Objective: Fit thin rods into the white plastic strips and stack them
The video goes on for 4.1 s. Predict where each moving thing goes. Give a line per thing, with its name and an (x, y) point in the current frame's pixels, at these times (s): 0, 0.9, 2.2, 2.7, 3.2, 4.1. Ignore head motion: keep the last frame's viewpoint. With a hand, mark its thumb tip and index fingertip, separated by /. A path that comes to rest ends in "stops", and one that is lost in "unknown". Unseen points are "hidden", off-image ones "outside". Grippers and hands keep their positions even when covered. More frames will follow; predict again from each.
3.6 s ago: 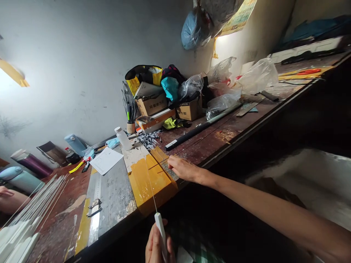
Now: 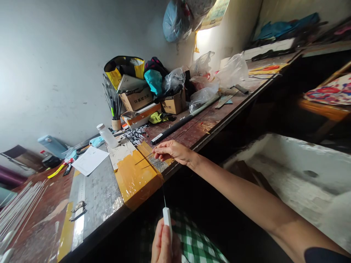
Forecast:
white plastic strip: (168, 225) (172, 199) (172, 202) (175, 205) (175, 204) (171, 204)
thin dark rod: (145, 159) (195, 215) (196, 219) (198, 221) (200, 223) (196, 221)
left hand: (166, 223)/(173, 221) (159, 189)/(158, 185) (158, 189)/(162, 187) (162, 190)/(164, 191) (160, 186)/(164, 188) (158, 187)/(162, 188)
right hand: (152, 151)/(153, 154) (196, 215)/(198, 227) (199, 221)/(202, 236) unknown

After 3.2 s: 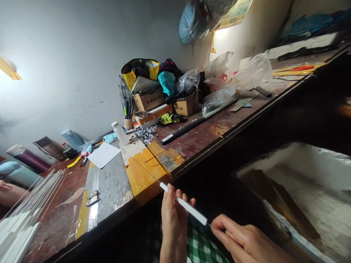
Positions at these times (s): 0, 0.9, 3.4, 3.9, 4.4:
white plastic strip: (184, 204) (180, 204) hidden (185, 240) (184, 234)
thin dark rod: (210, 225) (206, 223) hidden (200, 198) (194, 211)

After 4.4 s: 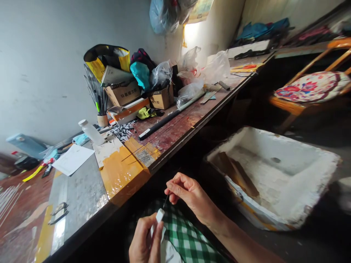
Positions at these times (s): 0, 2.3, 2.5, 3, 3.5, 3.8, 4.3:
white plastic strip: (158, 225) (119, 241) (120, 243) outside outside outside outside
left hand: (165, 224)/(161, 220) (115, 223)/(130, 224) (117, 225)/(127, 224) unknown
right hand: (168, 182)/(169, 189) (139, 186)/(133, 190) (144, 209)/(137, 217) (147, 167)/(144, 171) (114, 204)/(101, 206) (75, 240)/(61, 242) (69, 237)/(50, 242)

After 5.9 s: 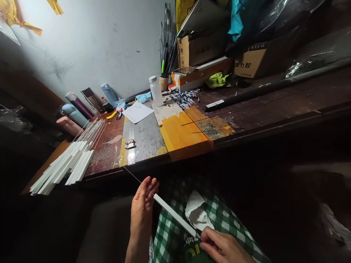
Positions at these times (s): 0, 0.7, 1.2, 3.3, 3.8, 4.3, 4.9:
white plastic strip: (175, 215) (168, 215) (173, 218) hidden hidden hidden hidden
white plastic strip: hidden hidden hidden hidden (82, 165) (118, 169) (189, 181)
crumpled white tissue: (198, 210) (197, 214) (200, 217) (217, 207) stops
left hand: (146, 183)/(150, 180) (170, 216)/(172, 210) (176, 220)/(178, 214) unknown
right hand: (201, 240)/(206, 251) (194, 202)/(198, 215) (194, 205)/(192, 211) unknown

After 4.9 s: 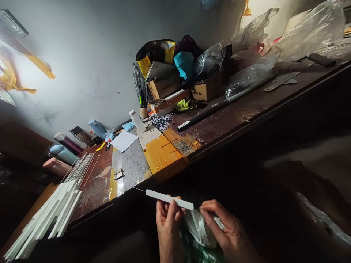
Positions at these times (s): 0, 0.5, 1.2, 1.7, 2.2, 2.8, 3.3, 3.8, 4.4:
white plastic strip: (169, 199) (197, 184) (197, 174) (200, 175) (198, 176) (198, 174) (198, 174) (199, 174) (196, 176)
thin white rod: (138, 189) (159, 164) (161, 156) stops
left hand: (174, 198)/(172, 197) (190, 177)/(193, 178) (193, 166)/(195, 171) (193, 166)/(195, 171) (190, 167)/(194, 170) (193, 167)/(194, 170) (191, 166)/(194, 170) (194, 167)/(196, 170) (193, 168)/(194, 173)
right hand: (203, 212)/(201, 216) (227, 201)/(226, 207) (224, 187)/(223, 190) (226, 187)/(226, 194) (224, 188)/(224, 194) (225, 186)/(224, 193) (227, 188)/(225, 192) (226, 186)/(225, 194) (223, 189)/(223, 198)

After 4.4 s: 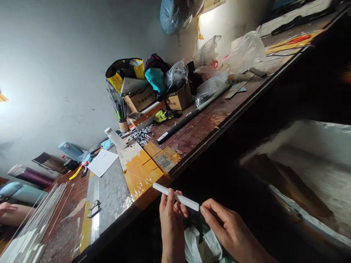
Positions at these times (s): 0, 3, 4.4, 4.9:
white plastic strip: (176, 197) (177, 195) (171, 207) (191, 220)
thin white rod: (140, 179) (138, 176) (136, 176) (189, 164)
left hand: (172, 188)/(175, 192) (168, 183)/(173, 188) (167, 193)/(172, 198) (193, 224)/(203, 227)

